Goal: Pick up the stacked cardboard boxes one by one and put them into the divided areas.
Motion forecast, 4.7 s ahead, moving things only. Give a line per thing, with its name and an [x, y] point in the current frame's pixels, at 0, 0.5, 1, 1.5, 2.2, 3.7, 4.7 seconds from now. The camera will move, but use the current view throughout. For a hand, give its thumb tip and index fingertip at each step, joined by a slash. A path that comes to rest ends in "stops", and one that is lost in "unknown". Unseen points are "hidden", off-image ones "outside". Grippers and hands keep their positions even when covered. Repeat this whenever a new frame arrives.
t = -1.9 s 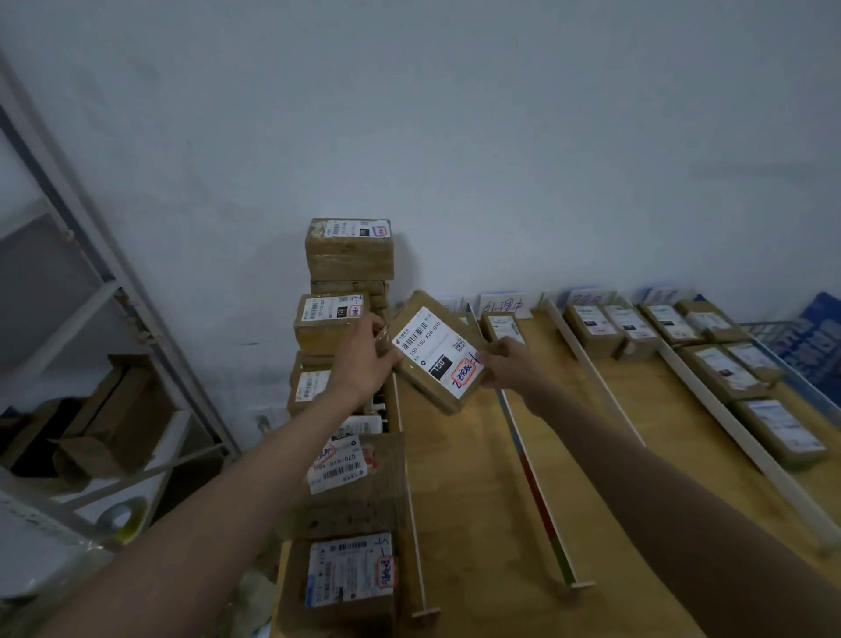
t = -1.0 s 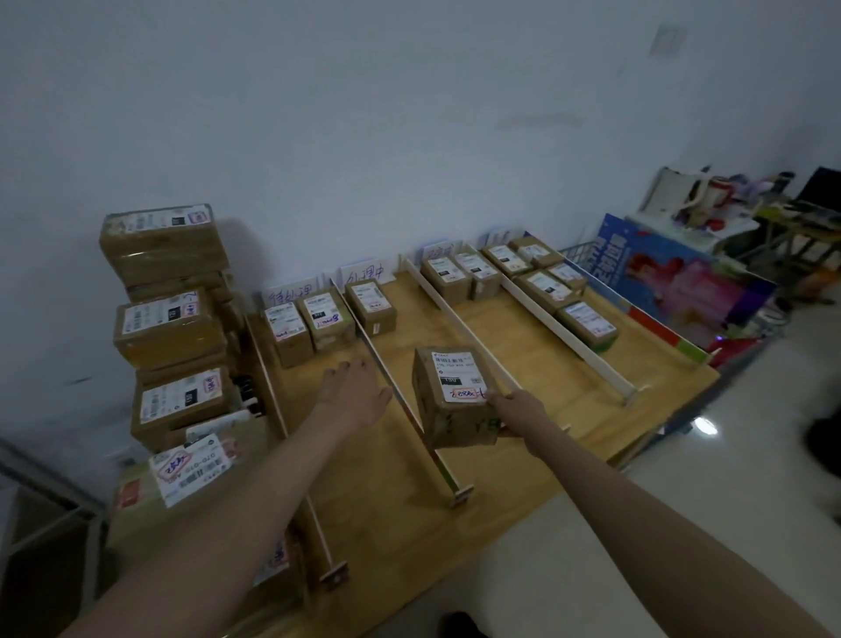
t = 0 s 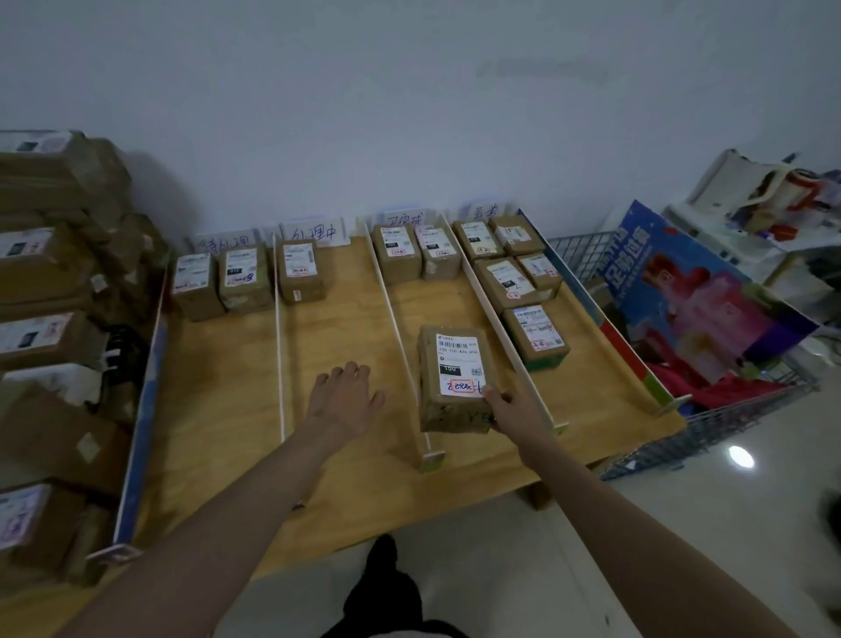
cardboard box with black-square label: [456, 378] [450, 321] [419, 297] [412, 293] stops
cardboard box with slanted label: [55, 437] [55, 437] [55, 437] [55, 437] [55, 437] [30, 427] [66, 378]
left hand: [384, 385]/[365, 371] [392, 332]/[375, 324] [383, 315]/[368, 312] [378, 324]/[363, 323] [345, 333]/[329, 329] outside outside
right hand: [483, 385]/[482, 407] [473, 324]/[476, 344] [439, 300]/[442, 314] [432, 297]/[435, 310] [416, 318]/[419, 307] [5, 393]/[42, 378] outside/[16, 380]

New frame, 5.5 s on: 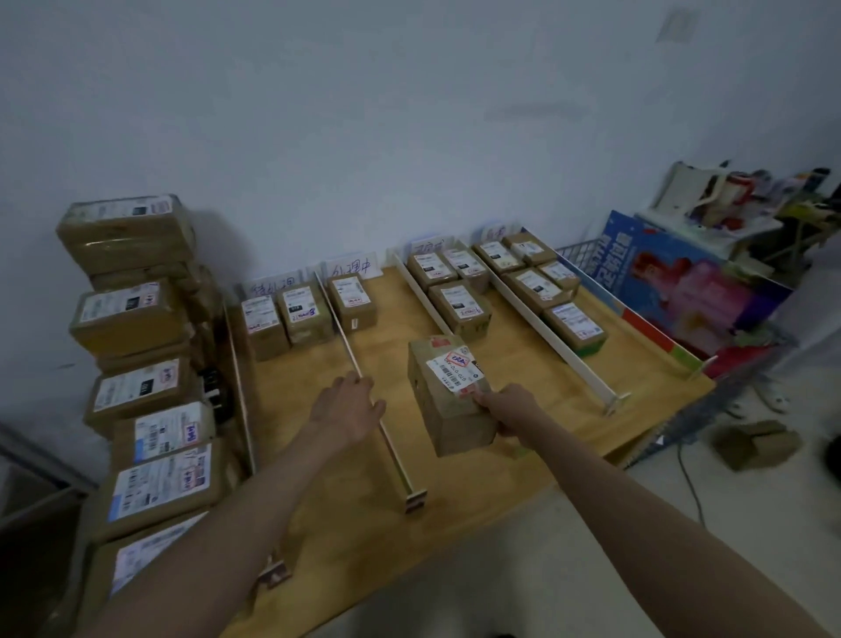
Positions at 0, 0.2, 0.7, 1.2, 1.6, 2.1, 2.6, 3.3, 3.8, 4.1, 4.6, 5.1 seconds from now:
cardboard box with slanted label: [453, 392] [501, 387] [565, 350] [544, 314] [522, 302] [494, 295] stops
left hand: [384, 397]/[370, 382] [440, 388]/[422, 370] [517, 364]/[494, 355] [504, 327]/[486, 327] [487, 319]/[473, 321] [481, 314]/[465, 308] [486, 312]/[469, 306] [484, 296]/[465, 298] [478, 325]/[452, 326] [436, 359]/[404, 361] [297, 462]/[270, 467] [181, 508]/[149, 514]
right hand: [472, 394]/[489, 404] [523, 384]/[536, 397] [589, 348]/[595, 364] [563, 311]/[570, 327] [537, 300]/[544, 313] [511, 297]/[518, 306] [513, 298]/[520, 302] [518, 268]/[510, 260] [514, 291]/[499, 282] [479, 311]/[463, 302] [373, 386]/[359, 371] [265, 437]/[269, 421]

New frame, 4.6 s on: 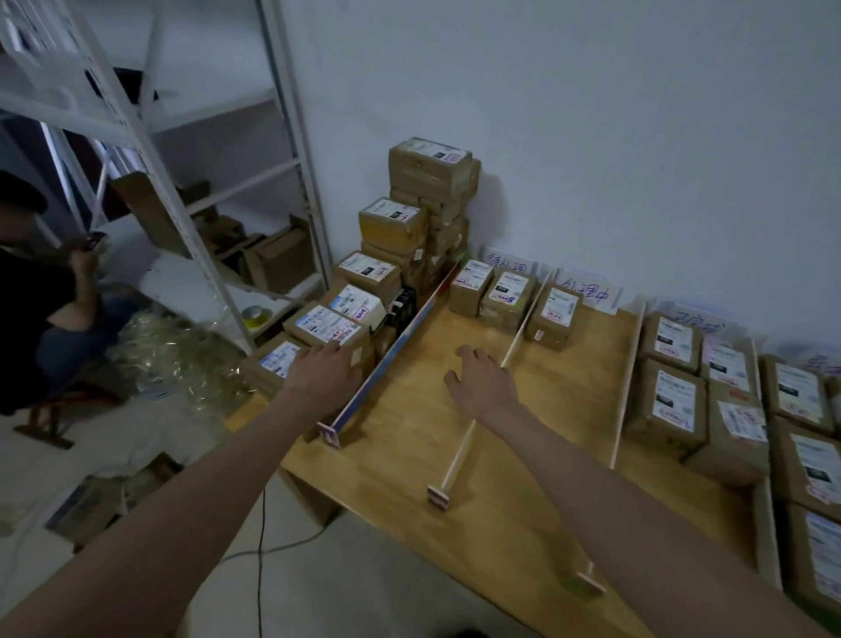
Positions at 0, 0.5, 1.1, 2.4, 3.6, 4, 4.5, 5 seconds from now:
cardboard box with blue-corner label: [334, 334] [334, 334] [329, 339] [365, 299] [529, 422] [595, 447] [600, 402] [601, 351]
left hand: [357, 366]/[347, 357] [307, 341]/[298, 331] [309, 315]/[293, 315] [349, 259]/[354, 253] [463, 385]/[467, 367] [520, 420]/[511, 398] [536, 379]/[522, 363] [558, 333]/[546, 322]
right hand: [451, 368]/[458, 352] [373, 343]/[389, 338] [352, 328]/[367, 331] [360, 300]/[370, 314] [527, 430]/[533, 450] [612, 459]/[613, 487] [623, 407]/[618, 431] [617, 347]/[614, 365]

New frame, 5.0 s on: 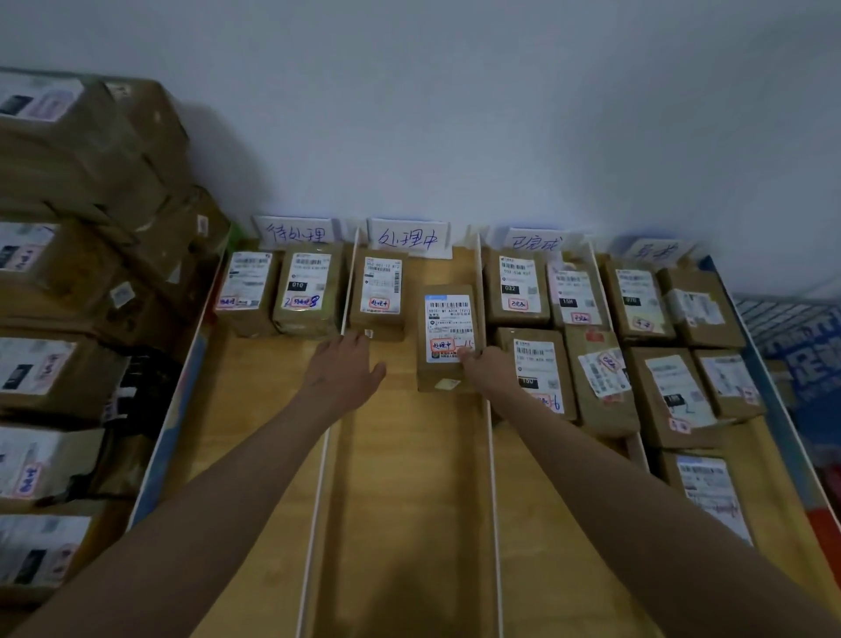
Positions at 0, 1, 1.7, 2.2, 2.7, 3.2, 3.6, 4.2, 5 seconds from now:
cardboard box with blue-corner label: [447, 337] [438, 303] [445, 300] stops
yellow-taped cardboard box: [46, 270] [46, 270] [46, 270] [46, 270] [46, 270] [46, 270] [31, 262] [47, 336] [282, 449]
left hand: [384, 359]/[365, 341] [371, 349]/[356, 326] [259, 528]/[233, 484] outside outside outside outside outside [173, 454]/[189, 414]
right hand: [463, 345]/[466, 365] [457, 316]/[467, 318] [382, 500]/[402, 451] [185, 579]/[225, 508] [16, 429]/[76, 399] outside/[32, 283] outside/[17, 271] outside/[50, 352] [276, 482]/[290, 489]

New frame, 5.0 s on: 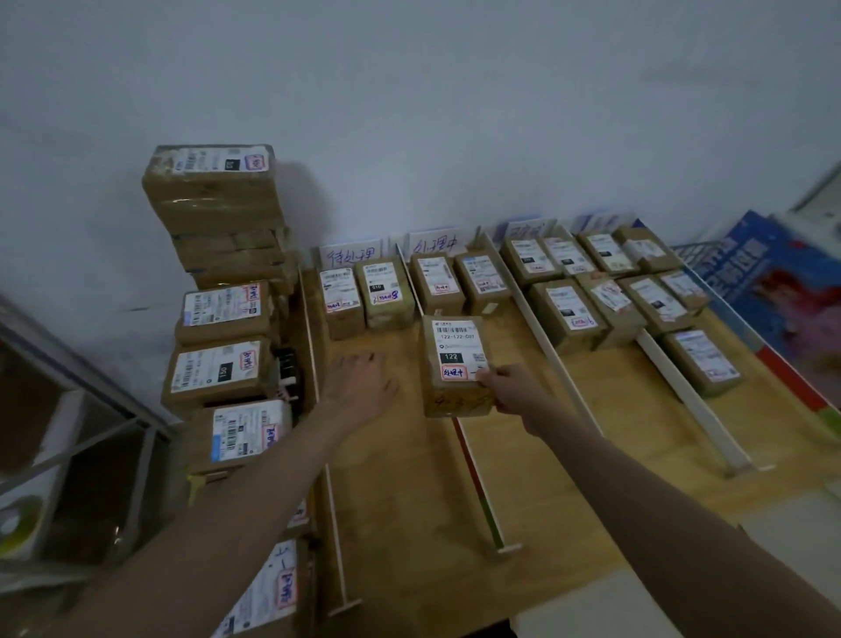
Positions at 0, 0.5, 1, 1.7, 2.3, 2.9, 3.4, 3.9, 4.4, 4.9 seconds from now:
yellow-taped cardboard box: [456, 366] [484, 351] [462, 343] [460, 337] stops
large tape-wrapped cardboard box: [214, 187] [214, 187] [214, 187] [214, 187] [214, 187] [214, 187] [224, 187] [210, 165] [250, 270] [372, 347]
left hand: [395, 377]/[384, 358] [438, 366]/[422, 353] [432, 373]/[413, 365] [422, 351]/[400, 343] [317, 342]/[299, 341] [171, 252]/[149, 236] [169, 164]/[145, 176] [160, 133]/[132, 141] [214, 216]/[199, 201] [324, 304]/[315, 299]
right hand: [477, 371]/[478, 382] [508, 354]/[509, 362] [482, 353]/[486, 358] [489, 320]/[487, 304] [405, 310]/[406, 290] [285, 237]/[301, 223] [259, 164]/[274, 177] [240, 173]/[286, 152] [289, 270]/[294, 276] [407, 353]/[412, 361]

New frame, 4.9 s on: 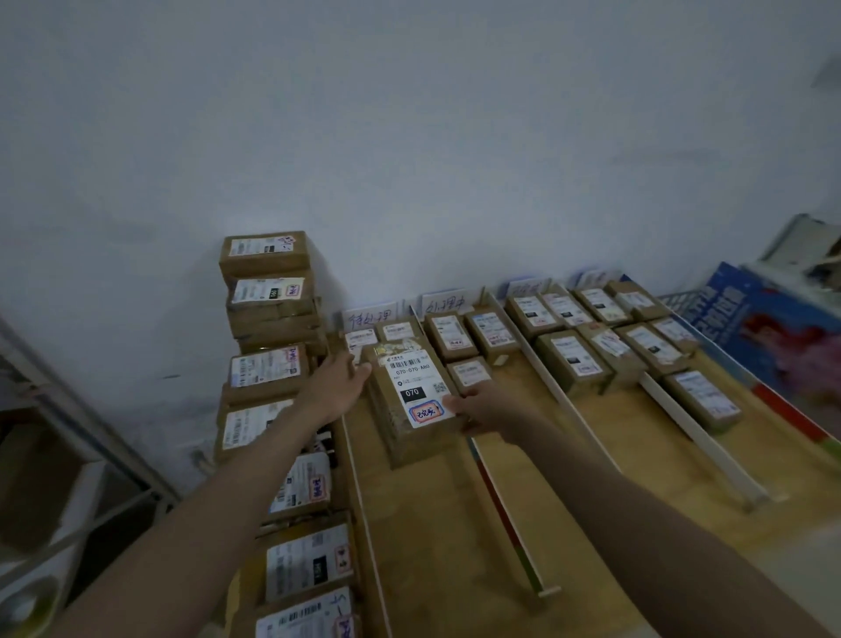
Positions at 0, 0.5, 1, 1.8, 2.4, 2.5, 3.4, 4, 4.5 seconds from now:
large tape-wrapped cardboard box: [411, 397] [512, 431] [623, 434] [642, 421] [618, 417] stops
left hand: [371, 360]/[358, 357] [471, 422]/[446, 411] [600, 452]/[562, 438] [618, 431]/[588, 425] [598, 437]/[572, 435] [601, 439]/[574, 436] [631, 441]/[594, 428] [544, 545]/[499, 541] outside
right hand: [444, 401]/[448, 409] [543, 432]/[544, 444] [660, 434]/[654, 443] [674, 426]/[669, 429] [646, 426]/[643, 426] [646, 426]/[642, 426] [700, 411]/[688, 389] [616, 488]/[596, 456] [466, 558]/[454, 526]

